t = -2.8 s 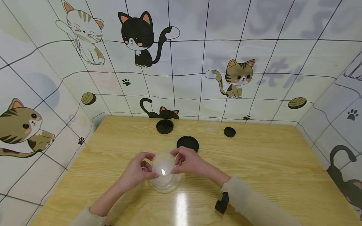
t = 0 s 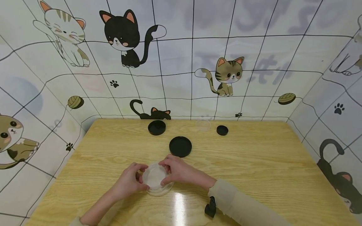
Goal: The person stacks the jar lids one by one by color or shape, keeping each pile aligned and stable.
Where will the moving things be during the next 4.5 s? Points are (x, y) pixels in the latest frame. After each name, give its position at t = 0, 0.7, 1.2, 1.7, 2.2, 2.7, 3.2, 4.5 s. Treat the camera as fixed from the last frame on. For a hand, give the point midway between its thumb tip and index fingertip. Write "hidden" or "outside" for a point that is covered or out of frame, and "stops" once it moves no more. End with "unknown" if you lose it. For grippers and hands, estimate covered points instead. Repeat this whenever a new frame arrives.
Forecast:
left hand: (151, 179) (150, 171) (176, 142) (192, 122) (198, 121) (199, 122) (200, 125) (194, 127)
right hand: (162, 175) (164, 168) (182, 143) (206, 124) (213, 120) (212, 122) (211, 124) (203, 127)

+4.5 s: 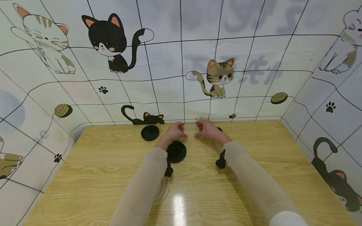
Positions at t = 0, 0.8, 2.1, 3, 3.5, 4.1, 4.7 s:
small translucent jar lid: (191, 129) (191, 132) (181, 149) (151, 177) (146, 181) (147, 183) (148, 184)
left hand: (188, 130) (189, 132) (177, 151) (147, 179) (143, 184) stops
right hand: (197, 130) (197, 132) (189, 149) (159, 176) (155, 181) stops

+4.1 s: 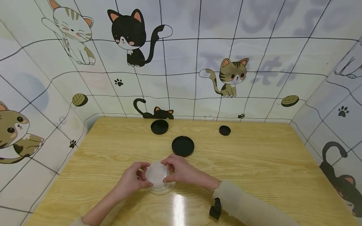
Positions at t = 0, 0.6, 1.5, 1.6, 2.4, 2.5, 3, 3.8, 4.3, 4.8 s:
large black jar lid: (183, 146) (183, 146) (183, 146) (183, 146) (183, 146) (183, 146) (183, 146) (184, 146) (186, 147) (199, 149)
left hand: (153, 175) (154, 176) (169, 150) (170, 145) (172, 141) (173, 141) (175, 142) (177, 146) (179, 147) (190, 149)
right hand: (164, 173) (165, 173) (187, 150) (190, 148) (197, 145) (197, 146) (195, 146) (193, 148) (194, 148) (208, 151)

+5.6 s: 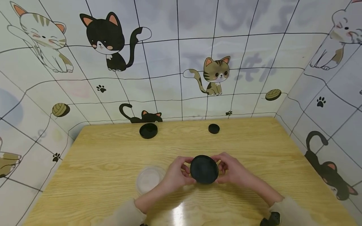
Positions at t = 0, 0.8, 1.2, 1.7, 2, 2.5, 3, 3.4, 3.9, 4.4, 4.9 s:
large black jar lid: (204, 169) (208, 176) (207, 177) (207, 177) (208, 177) (201, 178) stops
left hand: (197, 171) (200, 178) (199, 178) (199, 178) (198, 177) (186, 163) (157, 140) (144, 130) (141, 129) (144, 129) (146, 135)
right hand: (215, 171) (216, 175) (215, 176) (215, 176) (216, 175) (213, 156) (181, 137) (164, 129) (158, 127) (156, 129) (158, 133)

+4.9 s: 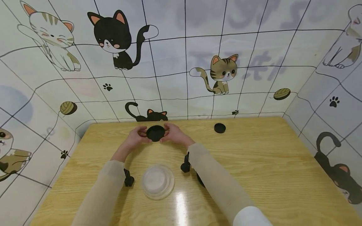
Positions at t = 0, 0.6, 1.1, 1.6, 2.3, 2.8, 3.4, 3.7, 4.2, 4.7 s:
medium black jar lid: (156, 133) (156, 135) (163, 134) (184, 137) (206, 158) (210, 170) (210, 174) stops
left hand: (151, 134) (153, 136) (159, 135) (179, 139) (201, 160) (205, 171) (207, 175) stops
right hand: (164, 132) (163, 135) (170, 134) (192, 139) (216, 160) (219, 171) (220, 175) stops

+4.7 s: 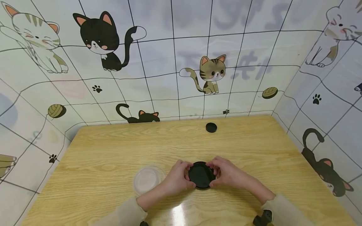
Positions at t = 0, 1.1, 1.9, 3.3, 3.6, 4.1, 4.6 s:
left hand: (196, 176) (197, 139) (202, 127) (208, 129) stops
right hand: (210, 176) (215, 142) (220, 125) (216, 130) stops

